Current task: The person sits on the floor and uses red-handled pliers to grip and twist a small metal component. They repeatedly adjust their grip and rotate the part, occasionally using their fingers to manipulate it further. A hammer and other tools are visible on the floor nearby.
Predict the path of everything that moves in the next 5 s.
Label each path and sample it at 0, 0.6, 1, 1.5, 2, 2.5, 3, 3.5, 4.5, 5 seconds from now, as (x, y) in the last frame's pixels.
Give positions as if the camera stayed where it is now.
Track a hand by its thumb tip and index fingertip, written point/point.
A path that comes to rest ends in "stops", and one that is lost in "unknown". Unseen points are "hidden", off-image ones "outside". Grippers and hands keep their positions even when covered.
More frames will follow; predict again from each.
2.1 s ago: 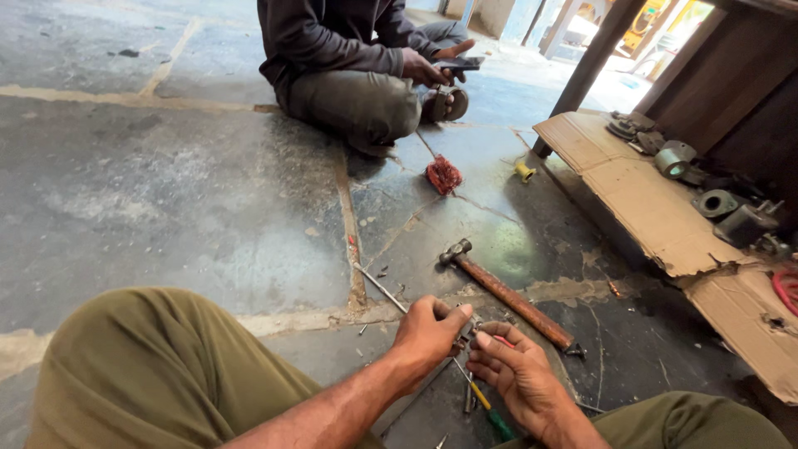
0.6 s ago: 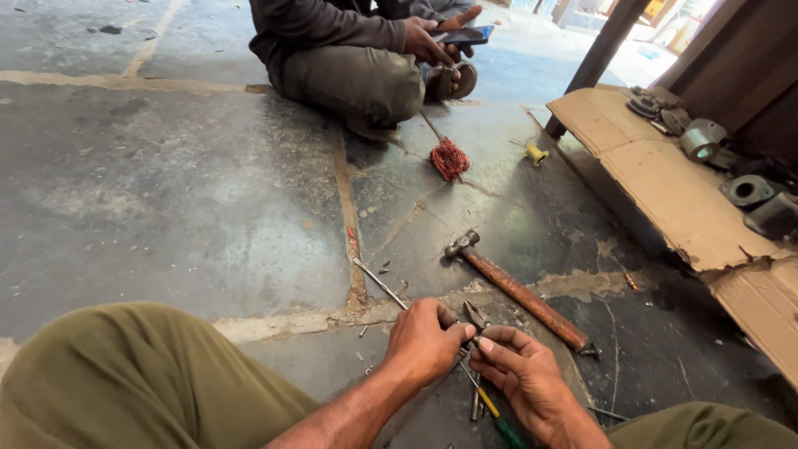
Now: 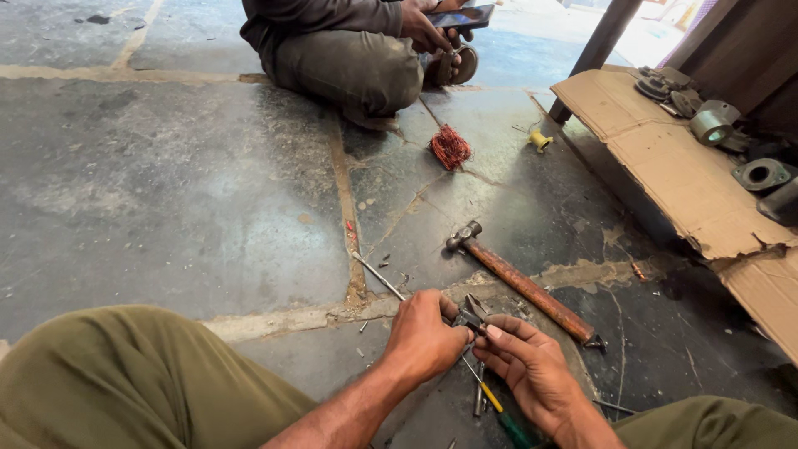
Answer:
small dark metal component with copper tip: (469, 321) (463, 309) (459, 309) (464, 309) (466, 309) (473, 312) (465, 305) (468, 310) (462, 307) (458, 302)
left hand: (468, 333)/(447, 319) (463, 318)/(443, 307) (460, 320)/(440, 312) (466, 318)/(443, 309) (469, 319)/(447, 312) (475, 322)/(452, 312) (467, 314)/(444, 304) (469, 320)/(448, 311) (463, 316)/(441, 307) (458, 312)/(438, 302)
right hand: (496, 331)/(488, 324) (486, 338)/(483, 328) (478, 332)/(472, 324) (486, 326)/(474, 334) (490, 324)/(473, 340) (497, 320)/(482, 347) (484, 331)/(477, 323) (490, 321)/(477, 329) (490, 318)/(479, 319) (477, 332)/(473, 318)

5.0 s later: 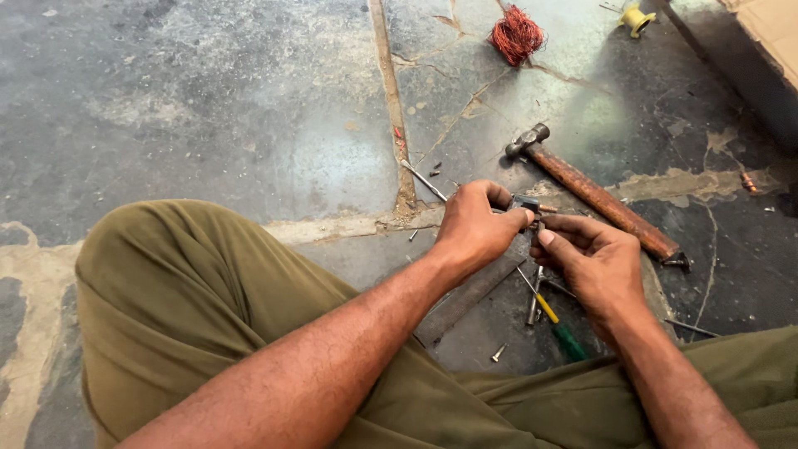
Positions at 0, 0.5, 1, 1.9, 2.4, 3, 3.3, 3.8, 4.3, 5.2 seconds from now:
right hand: (547, 237)/(543, 224) (551, 227)/(540, 229) (542, 235)/(538, 224) (544, 234)/(532, 241) (545, 236)/(531, 241) (549, 243)/(528, 230) (552, 233)/(536, 223) (547, 238)/(541, 227) (556, 224)/(539, 248) (549, 228)/(539, 231)

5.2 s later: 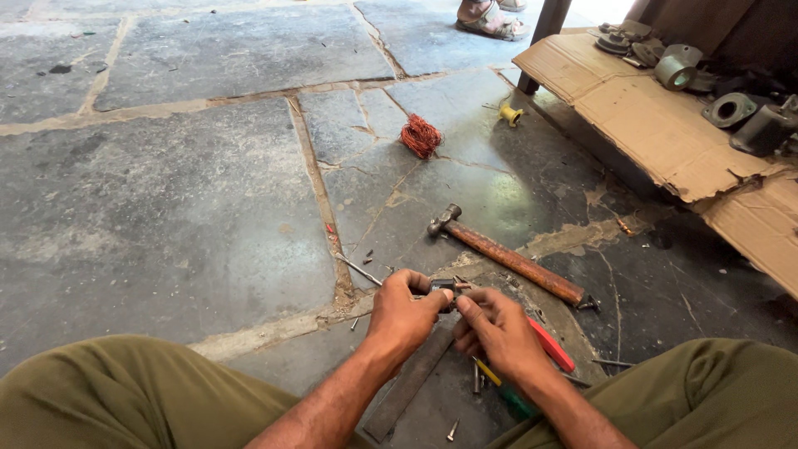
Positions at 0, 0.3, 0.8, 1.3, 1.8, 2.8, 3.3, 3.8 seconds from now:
right hand: (464, 303)/(459, 306) (461, 309)/(457, 301) (467, 303)/(462, 327) (455, 319)/(458, 306) (460, 309)/(457, 303) (456, 306)/(454, 317) (458, 309)/(451, 304) (470, 294)/(464, 297)

